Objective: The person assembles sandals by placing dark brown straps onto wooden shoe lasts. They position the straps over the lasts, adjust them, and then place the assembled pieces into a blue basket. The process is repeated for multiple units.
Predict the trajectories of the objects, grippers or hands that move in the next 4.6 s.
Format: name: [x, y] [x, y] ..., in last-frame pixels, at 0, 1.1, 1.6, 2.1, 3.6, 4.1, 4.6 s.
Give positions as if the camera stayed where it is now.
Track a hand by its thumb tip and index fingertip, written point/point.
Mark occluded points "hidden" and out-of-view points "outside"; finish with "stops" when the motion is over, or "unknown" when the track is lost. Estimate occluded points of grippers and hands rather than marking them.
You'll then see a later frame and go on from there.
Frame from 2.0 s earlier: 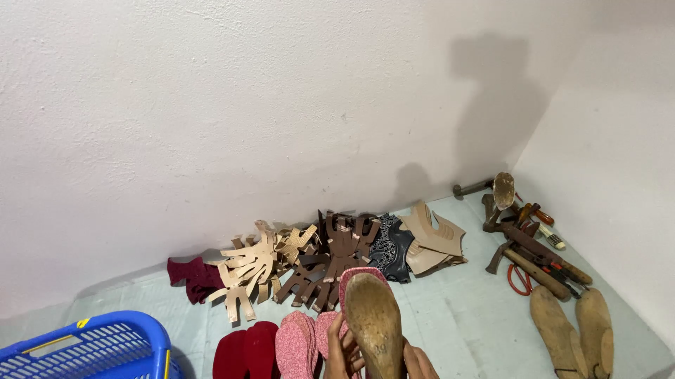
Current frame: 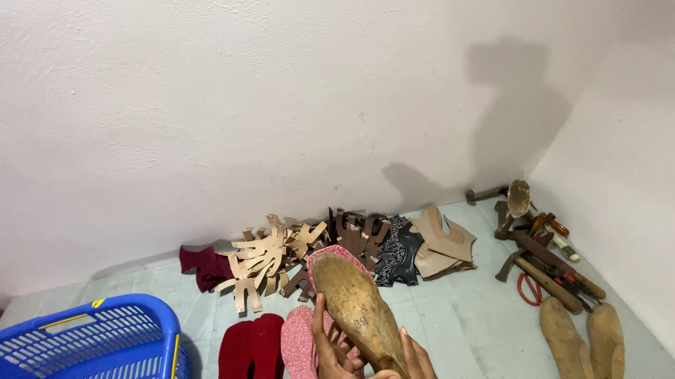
wooden shoe last: [359, 318] [341, 333] [346, 336] [352, 339] [347, 351] hidden hidden
pink patterned insole: [324, 286] [357, 318] [338, 308] [320, 297] [325, 327] hidden hidden
dark brown H-shaped strap: hidden hidden hidden hidden [350, 247] [350, 247] [370, 243]
left hand: [390, 354]/[317, 287] [309, 333]/[312, 301] unknown
right hand: [389, 364]/[404, 332] outside [406, 347]/[407, 360] [405, 350]/[397, 338] [370, 299]/[374, 293] [363, 279]/[367, 265] [382, 247]/[382, 249]

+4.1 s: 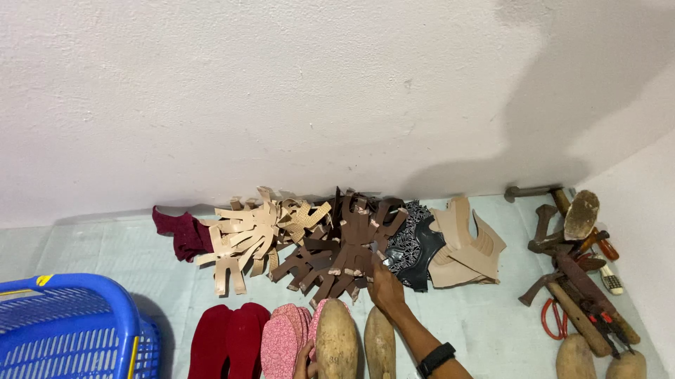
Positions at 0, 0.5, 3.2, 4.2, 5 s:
pink patterned insole: hidden hidden hidden [352, 341] [341, 373]
dark brown H-shaped strap: [360, 237] [389, 253] [352, 378] outside outside
right hand: [370, 284]/[377, 267] [406, 269]/[405, 269] outside outside outside

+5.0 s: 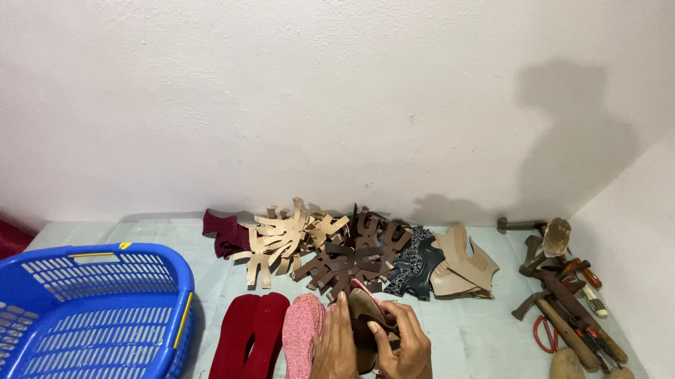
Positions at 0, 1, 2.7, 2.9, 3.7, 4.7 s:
pink patterned insole: [364, 294] [352, 334] [343, 336] stops
dark brown H-shaped strap: [364, 333] [301, 331] [302, 326] [300, 320] stops
left hand: [365, 339]/[338, 296] [337, 378]/[354, 343] unknown
right hand: [374, 321]/[383, 302] [384, 308]/[380, 299] [369, 334]/[364, 310] [388, 344]/[366, 314] outside/[357, 320] [379, 375]/[376, 364]

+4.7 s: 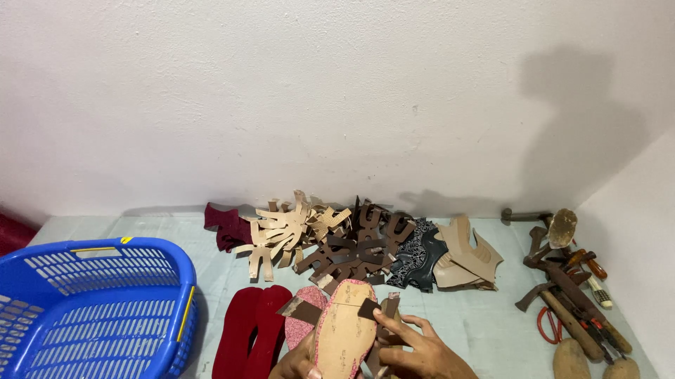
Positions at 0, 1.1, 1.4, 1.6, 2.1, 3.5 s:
dark brown H-shaped strap: [306, 312] [311, 315] [313, 316] [314, 316] [311, 315] [328, 323]
left hand: [320, 369]/[352, 314] [330, 372]/[353, 319] [343, 373]/[359, 326] [344, 369]/[356, 320] [341, 349]/[359, 318] [362, 349]/[358, 313]
right hand: [385, 370]/[382, 359] [365, 347]/[366, 315] [366, 343]/[368, 312] [357, 349]/[368, 310] [353, 349]/[367, 309] [366, 341]/[366, 308]

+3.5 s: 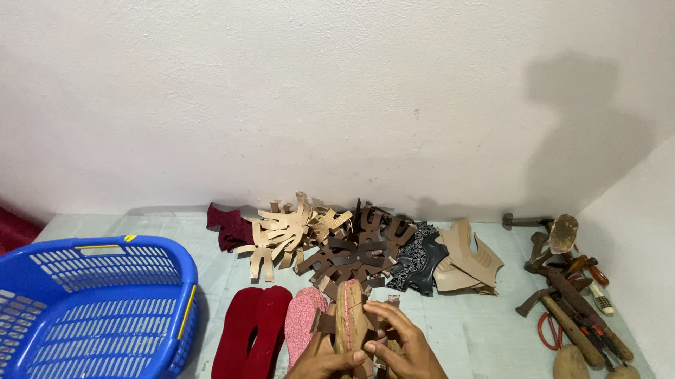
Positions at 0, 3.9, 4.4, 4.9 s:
wooden shoe last: [344, 335] [366, 337] [370, 340] [360, 340]
pink patterned insole: [356, 331] [342, 285] [345, 285] [346, 306]
dark brown H-shaped strap: [328, 324] [366, 308] [371, 313] [370, 332]
left hand: [361, 351]/[357, 315] [359, 310]/[337, 292] [361, 316]/[349, 294] [366, 338]/[351, 305]

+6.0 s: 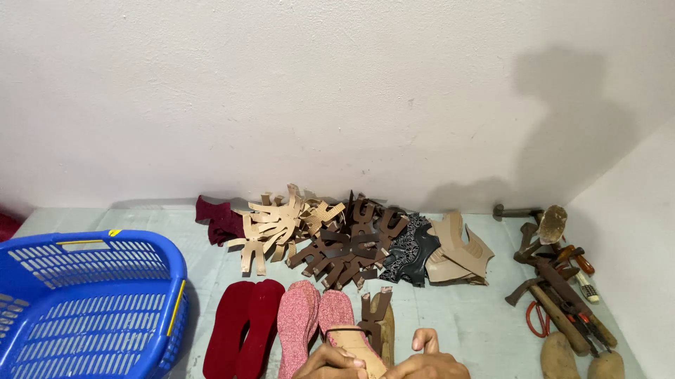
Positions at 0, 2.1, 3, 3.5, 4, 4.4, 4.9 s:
wooden shoe last: hidden hidden hidden [357, 355] [351, 338] [344, 339] [336, 339]
pink patterned insole: [355, 356] hidden [367, 366] [323, 320] [305, 303] [296, 305] [273, 311]
dark brown H-shaped strap: hidden hidden hidden [344, 339] [342, 318] [335, 317] [301, 306]
right hand: outside outside outside/[380, 372] [368, 359]/[382, 311] [369, 331]/[367, 302] [351, 339]/[358, 306] [397, 360]/[381, 325]

